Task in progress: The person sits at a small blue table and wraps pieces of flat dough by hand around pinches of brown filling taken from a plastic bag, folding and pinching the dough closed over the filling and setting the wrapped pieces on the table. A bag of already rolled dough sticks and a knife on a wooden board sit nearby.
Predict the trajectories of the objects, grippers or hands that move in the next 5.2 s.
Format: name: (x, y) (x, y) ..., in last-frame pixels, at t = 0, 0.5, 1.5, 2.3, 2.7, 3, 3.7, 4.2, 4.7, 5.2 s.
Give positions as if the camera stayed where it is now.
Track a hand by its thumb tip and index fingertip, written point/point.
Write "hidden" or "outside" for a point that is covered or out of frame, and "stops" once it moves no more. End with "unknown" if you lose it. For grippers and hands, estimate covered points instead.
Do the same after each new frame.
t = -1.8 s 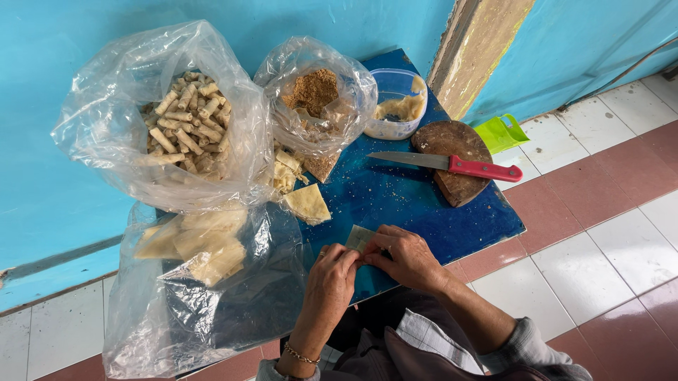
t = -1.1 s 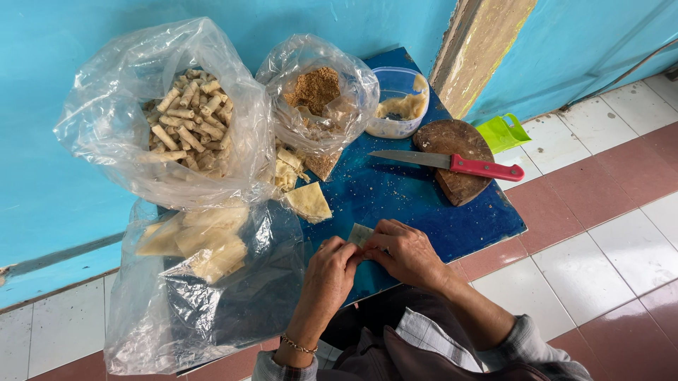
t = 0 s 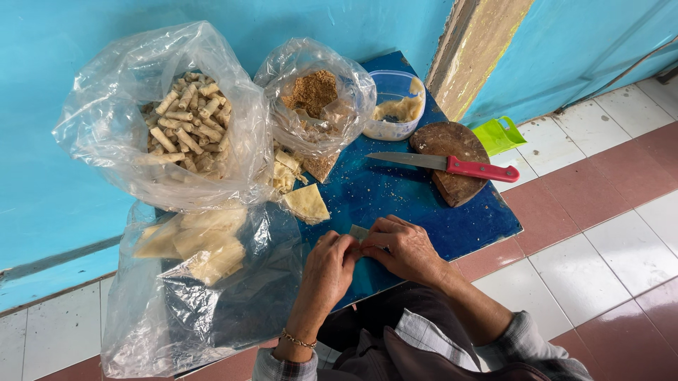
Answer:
left hand: (359, 253)/(353, 250) (358, 250)/(356, 249) (357, 247)/(354, 248) (355, 248)/(350, 247) (357, 246)/(354, 245) (355, 244)/(350, 244) (345, 248)/(347, 243) (346, 242)/(343, 241) (357, 265)/(351, 256) (354, 275)/(354, 260)
right hand: (364, 254)/(365, 247) (390, 266)/(369, 254) (399, 271)/(377, 257) (364, 249)/(364, 243) (372, 252)/(363, 243) (390, 270)/(369, 253) (368, 253)/(364, 240) (360, 246)/(358, 238) stops

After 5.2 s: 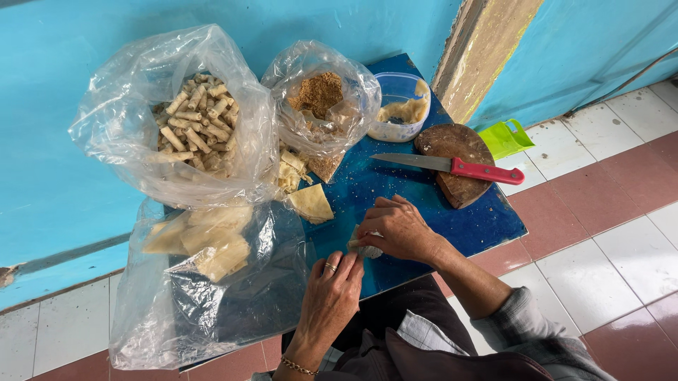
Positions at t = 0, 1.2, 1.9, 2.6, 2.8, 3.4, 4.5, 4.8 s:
left hand: (359, 275)/(358, 260) (365, 275)/(367, 257) (352, 269)/(352, 252) (350, 268)/(357, 251) stops
right hand: (360, 244)/(361, 237) (323, 142)/(316, 130) (311, 152)/(304, 142) (400, 144)/(393, 119) (403, 138)/(398, 124) (401, 163)/(389, 153) (413, 218)/(380, 207) (381, 164)/(367, 154)

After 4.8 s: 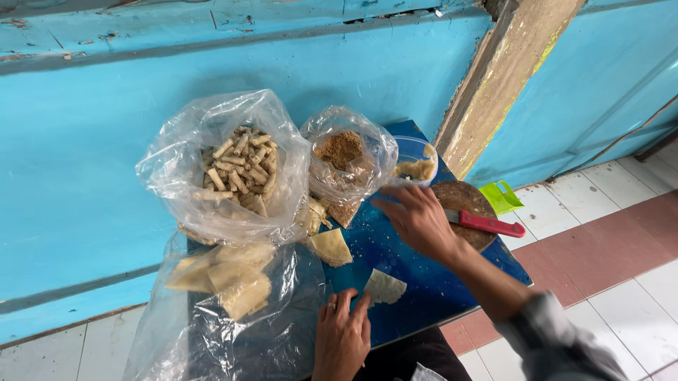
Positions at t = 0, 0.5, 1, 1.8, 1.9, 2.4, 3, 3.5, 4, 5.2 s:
small translucent plastic spoon: hidden hidden (353, 180) (353, 171) (353, 170) (353, 164) (379, 234) (384, 282) (382, 283) hidden
left hand: (364, 317)/(367, 295) (369, 323)/(371, 302) (363, 330)/(368, 307) (364, 324)/(366, 303) (363, 323)/(366, 302) (359, 316)/(363, 297) (356, 301)/(361, 287) (359, 306)/(367, 283) (361, 313)/(369, 290) (363, 311)/(358, 312)
right hand: (391, 215)/(379, 206) (336, 171)/(333, 167) (377, 206)/(372, 202) (345, 163)/(346, 166) (347, 163)/(349, 169) (365, 164)/(366, 170) (396, 233)/(393, 234) (399, 279)/(396, 274) (400, 279)/(397, 274) (370, 205)/(362, 194)

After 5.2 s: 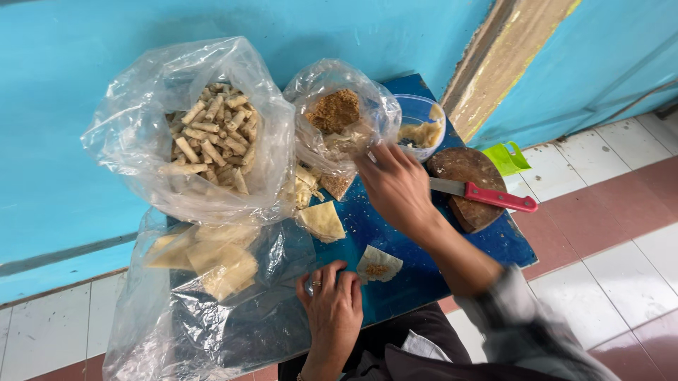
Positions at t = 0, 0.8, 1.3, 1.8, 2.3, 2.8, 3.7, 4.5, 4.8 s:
thin pale dough wrapper with a ragged edge: (378, 266) (369, 262) (365, 262) (367, 261) (366, 260) (361, 260) (363, 256) stops
left hand: (358, 282)/(354, 282) (356, 276)/(353, 260) (353, 279)/(350, 274) (360, 277)/(359, 273) (362, 279)/(362, 259) (362, 265)/(360, 254) (360, 261)/(358, 258) (361, 261)/(359, 259) (362, 267)/(362, 257)
right hand: (368, 172)/(359, 160) (385, 264)/(390, 259) (377, 273)/(384, 259) (380, 278)/(374, 266) (377, 285)/(370, 269) (370, 266)/(373, 259) (371, 263)/(371, 257) (373, 269)/(373, 260) (371, 259)/(375, 255)

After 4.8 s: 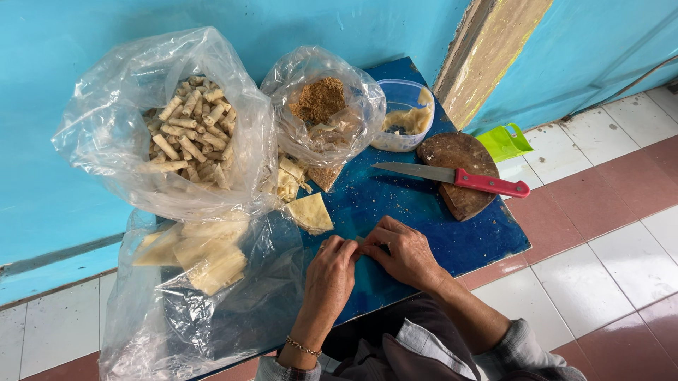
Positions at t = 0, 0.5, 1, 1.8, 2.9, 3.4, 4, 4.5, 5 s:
thin triangular dough wrapper: hidden hidden hidden hidden (309, 197) (343, 192) (371, 257) stops
left hand: (356, 257)/(356, 246) (356, 253)/(353, 249) (356, 252)/(354, 245) (348, 234)/(347, 222) (315, 222)/(309, 205) (326, 229)/(323, 211) (353, 277)/(354, 259) (359, 282)/(359, 265) (360, 281)/(359, 263)
right hand: (364, 249)/(368, 244) (366, 250)/(367, 243) (376, 252)/(365, 241) (360, 217)/(361, 210) (325, 192)/(325, 186) (360, 198)/(357, 192) (407, 181)/(401, 175) (410, 146)/(408, 134) (397, 237)/(373, 234)

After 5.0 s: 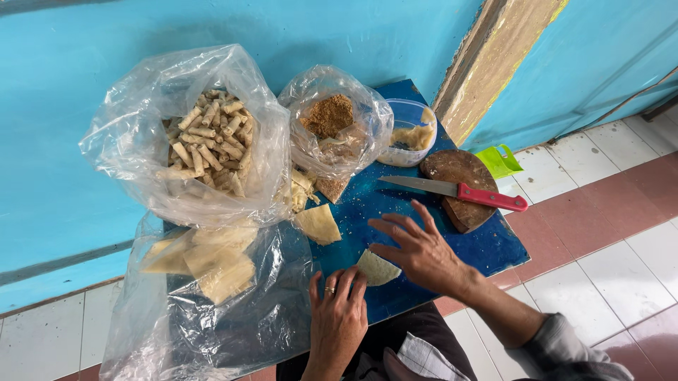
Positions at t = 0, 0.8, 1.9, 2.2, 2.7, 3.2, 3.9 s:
small translucent plastic spoon: hidden hidden hidden hidden (343, 127) (349, 133) (380, 260)
left hand: (363, 294)/(361, 276) (364, 293)/(362, 276) (366, 293)/(366, 275) (369, 294)/(368, 273) (369, 292)/(368, 277) (362, 287)/(362, 272) (358, 272)/(348, 242)
right hand: (399, 250)/(376, 247) (394, 258)/(366, 256) (378, 181)/(372, 169) (350, 136)/(353, 140) (361, 121)/(355, 119) (378, 130)/(370, 129) (415, 262)/(402, 252)

